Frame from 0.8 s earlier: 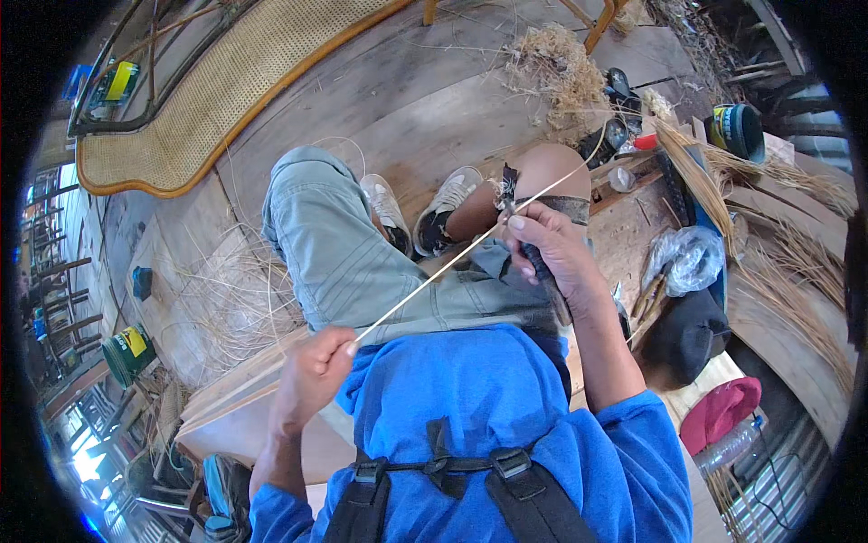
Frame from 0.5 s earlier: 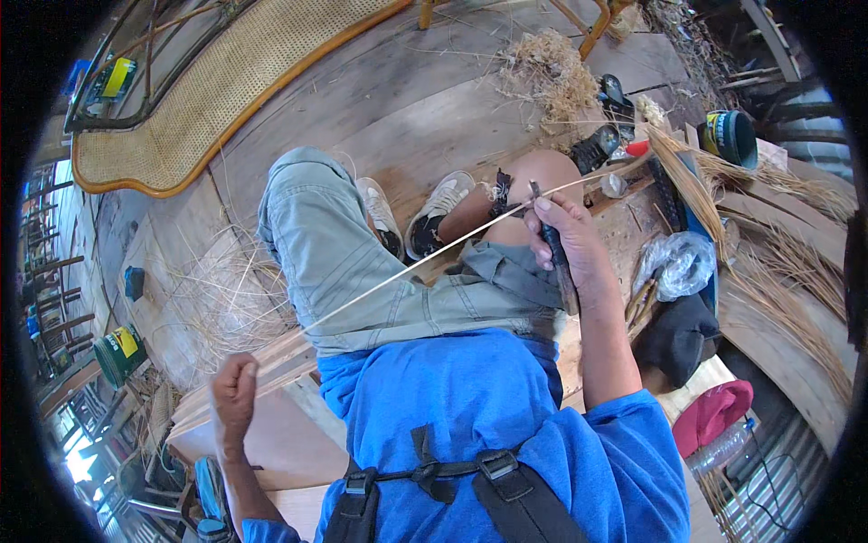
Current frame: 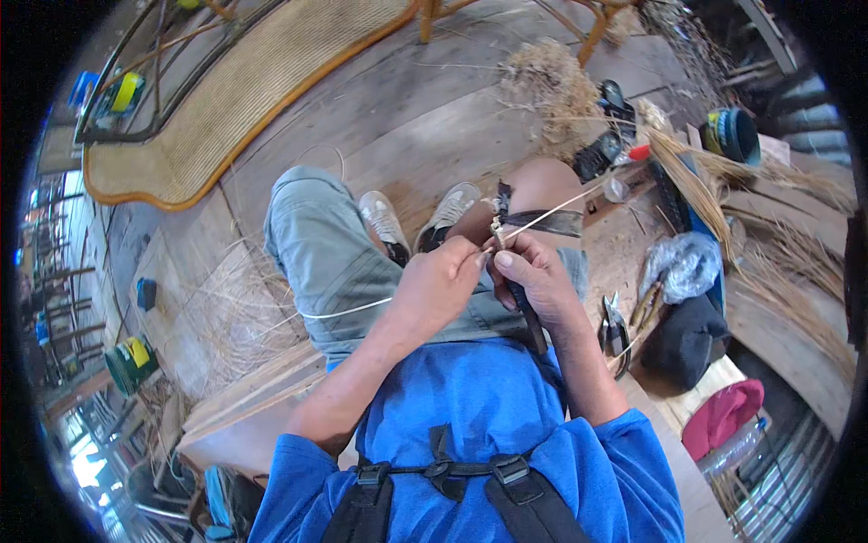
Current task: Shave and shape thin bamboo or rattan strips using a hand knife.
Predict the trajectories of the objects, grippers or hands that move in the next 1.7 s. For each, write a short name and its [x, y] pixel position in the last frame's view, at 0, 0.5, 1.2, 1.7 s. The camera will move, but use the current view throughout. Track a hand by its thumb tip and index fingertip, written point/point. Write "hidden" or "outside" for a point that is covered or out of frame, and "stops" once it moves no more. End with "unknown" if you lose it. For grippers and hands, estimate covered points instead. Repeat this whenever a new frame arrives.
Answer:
thin pale rattan strip: [486, 254] [474, 265] [517, 242] [502, 260]
black-handled knife: [521, 297] [525, 282] [556, 286] [569, 278]
left hand: [474, 265]/[470, 262] [362, 360]/[363, 356] [498, 261]/[492, 247] [387, 341]/[387, 341]
right hand: [500, 251]/[491, 249] [506, 248]/[497, 254] [537, 244]/[528, 242] [552, 235]/[546, 239]

